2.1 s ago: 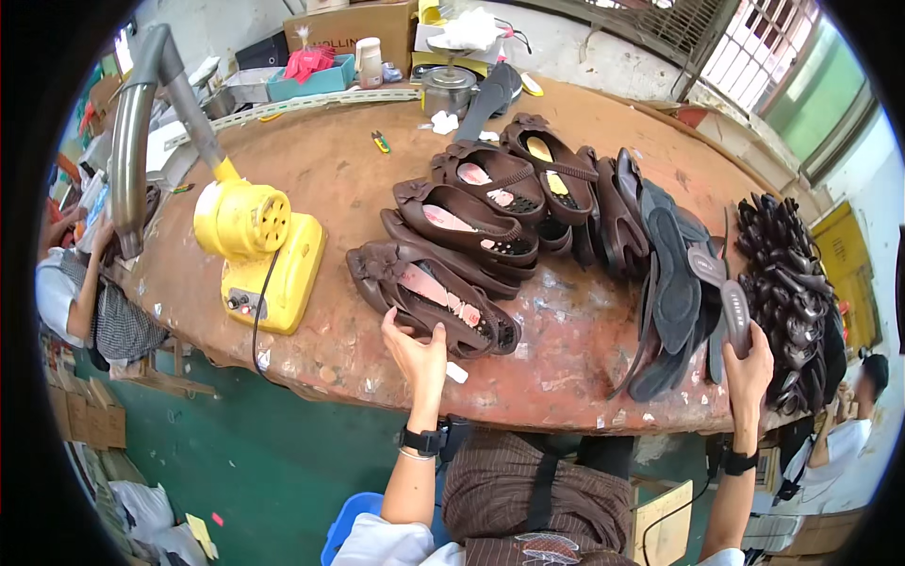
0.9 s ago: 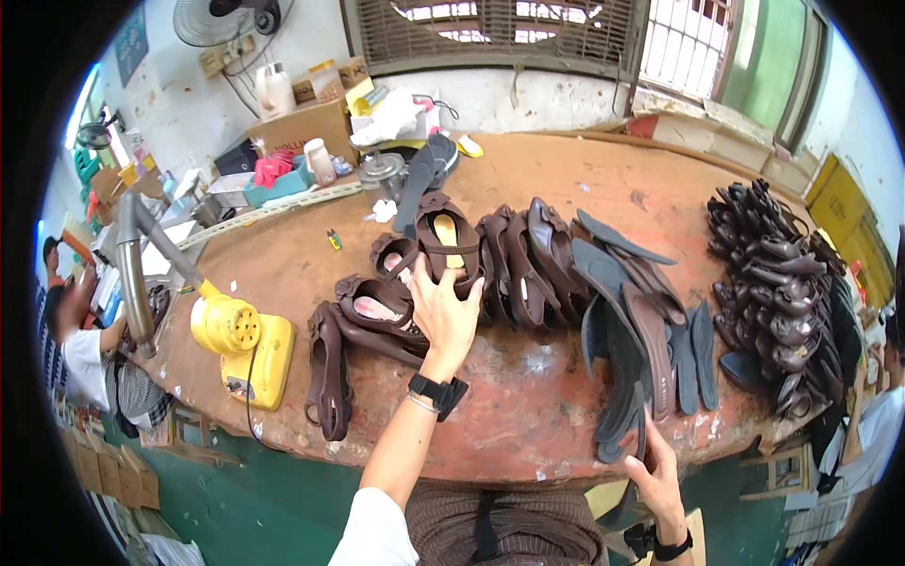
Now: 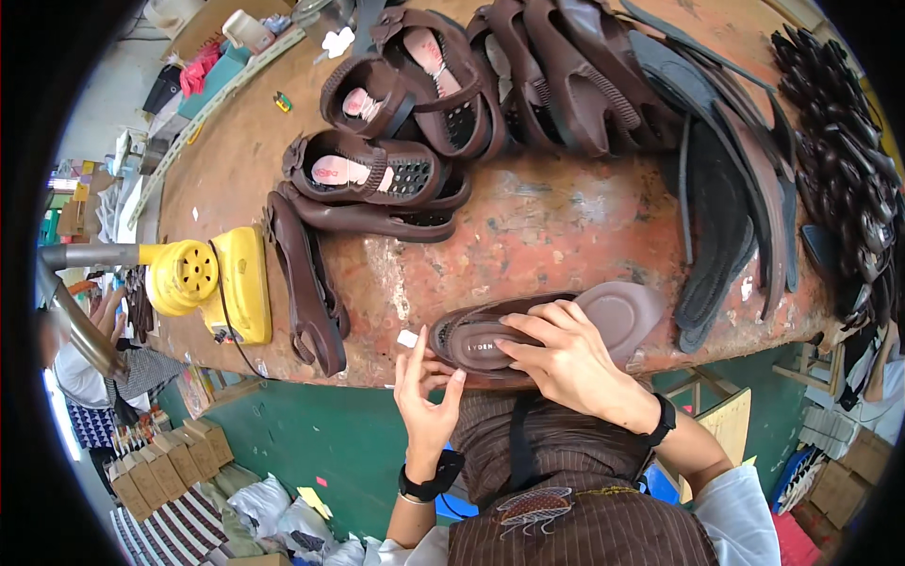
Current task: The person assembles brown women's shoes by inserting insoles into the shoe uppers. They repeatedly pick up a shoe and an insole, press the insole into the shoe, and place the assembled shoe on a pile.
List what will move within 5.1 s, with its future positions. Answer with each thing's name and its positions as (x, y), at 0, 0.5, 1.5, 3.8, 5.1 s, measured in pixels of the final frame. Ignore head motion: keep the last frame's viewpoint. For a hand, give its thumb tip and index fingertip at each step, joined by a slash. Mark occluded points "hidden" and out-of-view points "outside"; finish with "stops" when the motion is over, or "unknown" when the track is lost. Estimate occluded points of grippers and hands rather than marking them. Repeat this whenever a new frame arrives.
brown shoe with yellow label: (516, 337) (517, 342) (543, 290) (228, 335) (276, 318)
brown insole with dark underside: (559, 331) (547, 338) (543, 368) (219, 341) (277, 333)
left hand: (458, 373)/(423, 327) (460, 335)/(446, 325) (574, 425)/(569, 394) (273, 390)/(246, 360) (475, 400)/(473, 379)
right hand: (524, 364)/(507, 343) (508, 361)/(491, 334) (557, 379)/(543, 349) (727, 282)/(718, 273) (570, 390)/(560, 357)

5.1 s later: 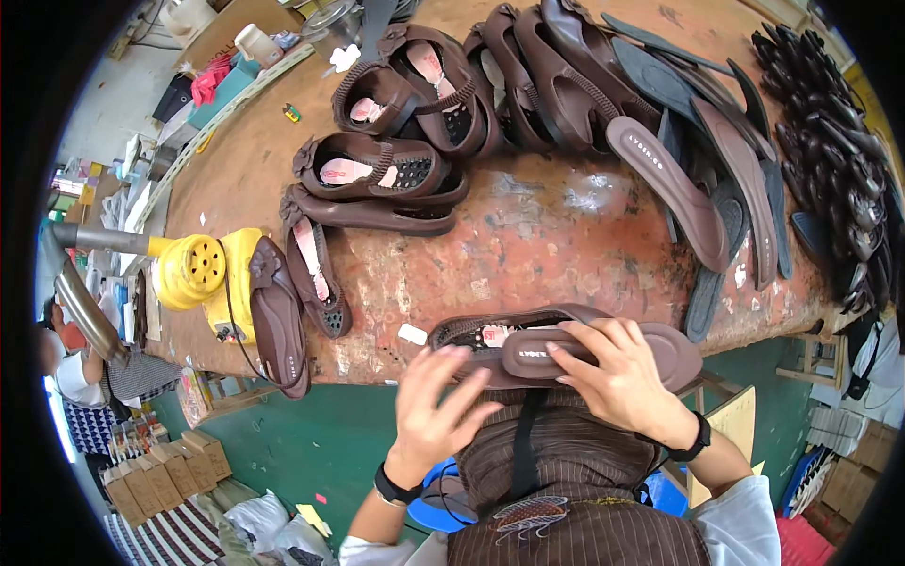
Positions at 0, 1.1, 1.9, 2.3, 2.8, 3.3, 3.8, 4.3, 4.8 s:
brown shoe with flower: (516, 337) (538, 351) (544, 282) (548, 283) (552, 281) (547, 283) (530, 318) (264, 291) (270, 307)
brown insole with dark underside: (601, 355) (556, 357) (557, 328) (544, 311) (552, 304) (545, 304) (523, 344) (264, 310) (272, 324)
brown insole with dark underside: (669, 191) (669, 191) (669, 191) (669, 191) (669, 191) (669, 191) (690, 202) (713, 291) (691, 342)
left hand: (474, 392)/(472, 369) (447, 331)/(442, 330) (579, 430)/(566, 409) (575, 423)/(564, 368) (567, 409)/(563, 369) (567, 426)/(562, 382) (464, 352)/(451, 337) (252, 290)/(241, 279) (583, 124)/(557, 85)
right hand: (569, 380)/(557, 345) (497, 378)/(469, 354) (577, 338)/(576, 323) (553, 294)/(541, 247) (549, 313)/(553, 268) (562, 310)/(552, 289) (692, 238)/(724, 204) (736, 297)/(710, 249) (729, 322)/(684, 300)

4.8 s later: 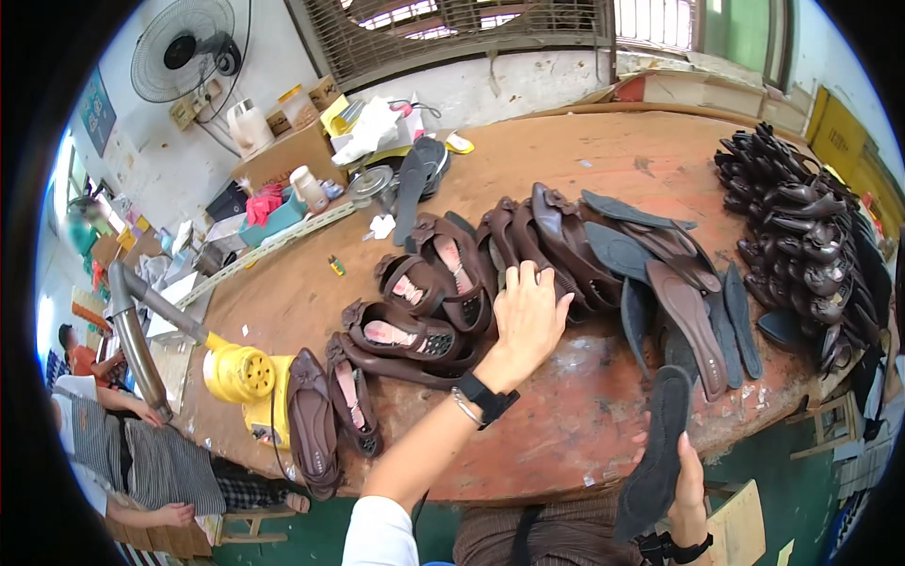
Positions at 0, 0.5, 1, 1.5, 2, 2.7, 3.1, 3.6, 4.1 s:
brown slingback shoe with flower: (506, 248) (512, 270) (507, 476) (506, 477) (519, 480) (526, 419) stops
brown insole with dark underside: (655, 453) (652, 455) (576, 468) (527, 476) (538, 478) (530, 465) (525, 438) stops
left hand: (563, 301)/(544, 273) (504, 324)/(502, 308) (441, 468)/(431, 459) (453, 486)/(439, 472) (444, 473)/(442, 475) (562, 525)/(555, 504) (564, 523)/(558, 491) (557, 516)/(556, 495) (550, 512)/(538, 464)
right hand: (686, 431)/(649, 422) (681, 430)/(637, 441) (545, 497)/(535, 476) (492, 495)/(483, 478) (494, 508)/(474, 489) (544, 477)/(537, 457) (535, 438)/(529, 404) (522, 428)/(520, 397) (566, 445)/(563, 417)

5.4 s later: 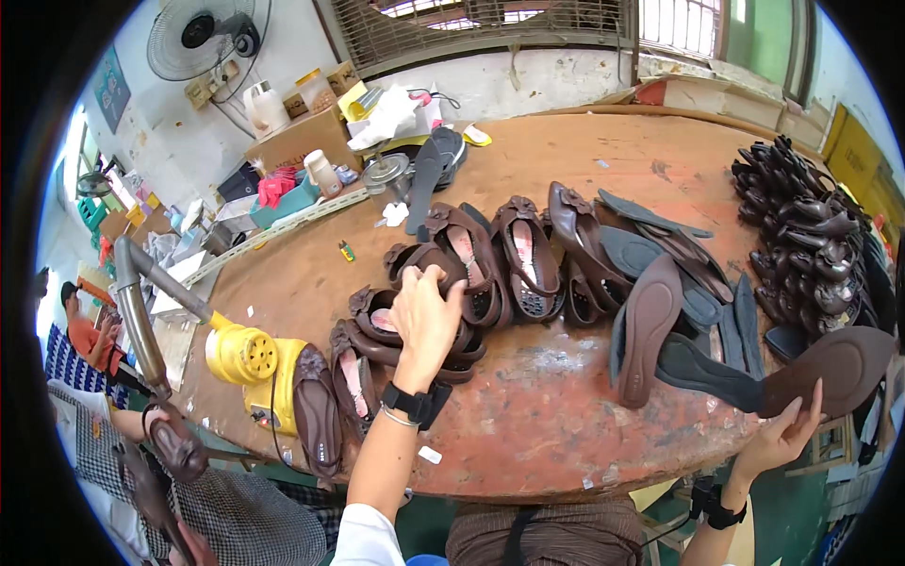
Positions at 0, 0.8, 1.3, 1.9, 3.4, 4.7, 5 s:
brown slingback shoe with flower: (424, 269) (501, 440) (490, 444) (495, 447) (523, 418) (320, 398) (325, 399)
brown insole with dark underside: (817, 378) (617, 441) (510, 447) (508, 447) (522, 435) (320, 409) (323, 409)
brown slingback shoe with flower: (385, 318) (385, 318) (385, 318) (385, 318) (385, 318) (385, 318) (417, 320)
brown insole with dark underside: (648, 328) (648, 328) (648, 328) (648, 328) (648, 328) (705, 335) (769, 396)
left hand: (458, 285)/(440, 281) (414, 473)/(409, 459) (445, 470)/(420, 446) (433, 450)/(433, 450) (549, 498)/(544, 465) (333, 448)/(325, 437) (417, 323)/(391, 325)
right hand: (803, 405)/(824, 385) (604, 461)/(615, 390) (480, 472)/(469, 450) (475, 476)/(453, 462) (519, 422)/(523, 382) (691, 387)/(729, 356) (767, 423)/(764, 387)

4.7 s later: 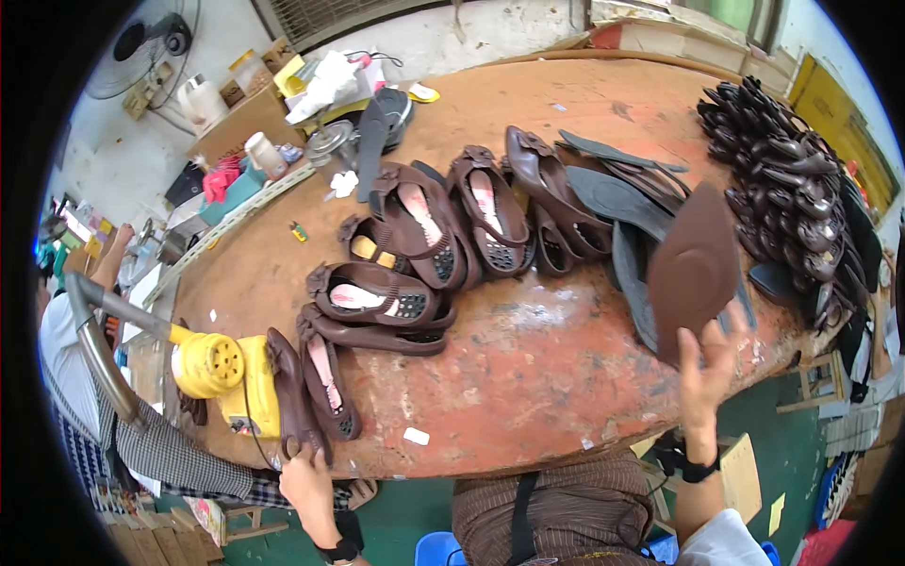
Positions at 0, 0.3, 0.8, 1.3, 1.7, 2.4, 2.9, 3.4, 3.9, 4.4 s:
brown slingback shoe with flower: (373, 294) (377, 294) (502, 409) (497, 444) (498, 443) (499, 429) (523, 393) (518, 384) (515, 383) (523, 376)
brown insole with dark underside: (693, 276) (767, 337) (680, 392) (528, 439) (519, 444) (523, 421) (523, 381) (524, 406) (525, 403) (523, 394)
left hand: (317, 448)/(306, 437) (377, 298)/(351, 305) (439, 422)/(440, 375) (430, 456)/(421, 438) (448, 450)/(434, 439) (449, 446)/(446, 458) (576, 493)/(565, 452) (544, 494)/(547, 461) (544, 487)/(546, 452) (547, 483)/(545, 442)
right hand: (683, 332)/(720, 297) (767, 366)/(760, 327) (686, 390)/(673, 343) (499, 459)/(484, 445) (488, 460)/(471, 446) (526, 419)/(517, 392) (520, 394)/(543, 328) (527, 413)/(518, 390) (527, 392)/(523, 351) (513, 372)/(520, 369)

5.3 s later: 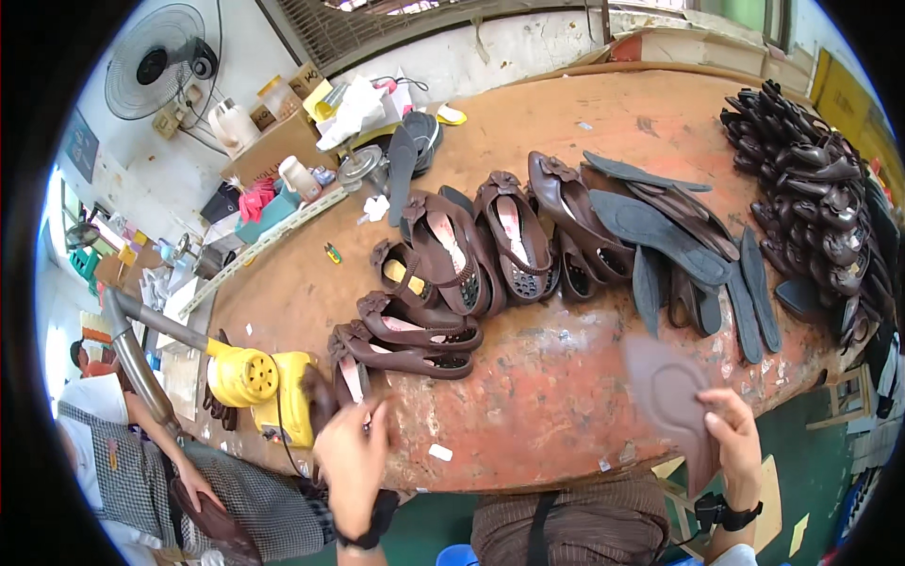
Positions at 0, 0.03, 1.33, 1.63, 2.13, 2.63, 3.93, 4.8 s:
brown slingback shoe with flower: (447, 250) (447, 250) (524, 451) (526, 453) (534, 446) (549, 406) (551, 398) (534, 401)
brown insole with dark underside: (676, 410) (688, 401) (539, 442) (541, 445) (547, 441) (543, 457) (551, 417) (536, 415)
left hand: (391, 416)/(382, 401) (413, 387)/(398, 366) (464, 461)/(446, 443) (464, 448)/(457, 446) (456, 440)/(453, 452) (558, 508)/(548, 505) (568, 505)/(568, 467) (570, 476)/(542, 422)
right hand: (706, 418)/(708, 375) (719, 415)/(716, 376) (499, 467)/(487, 449) (506, 467)/(489, 449) (523, 466)/(510, 440) (549, 473)/(545, 447) (542, 404)/(546, 363) (677, 404)/(662, 392)

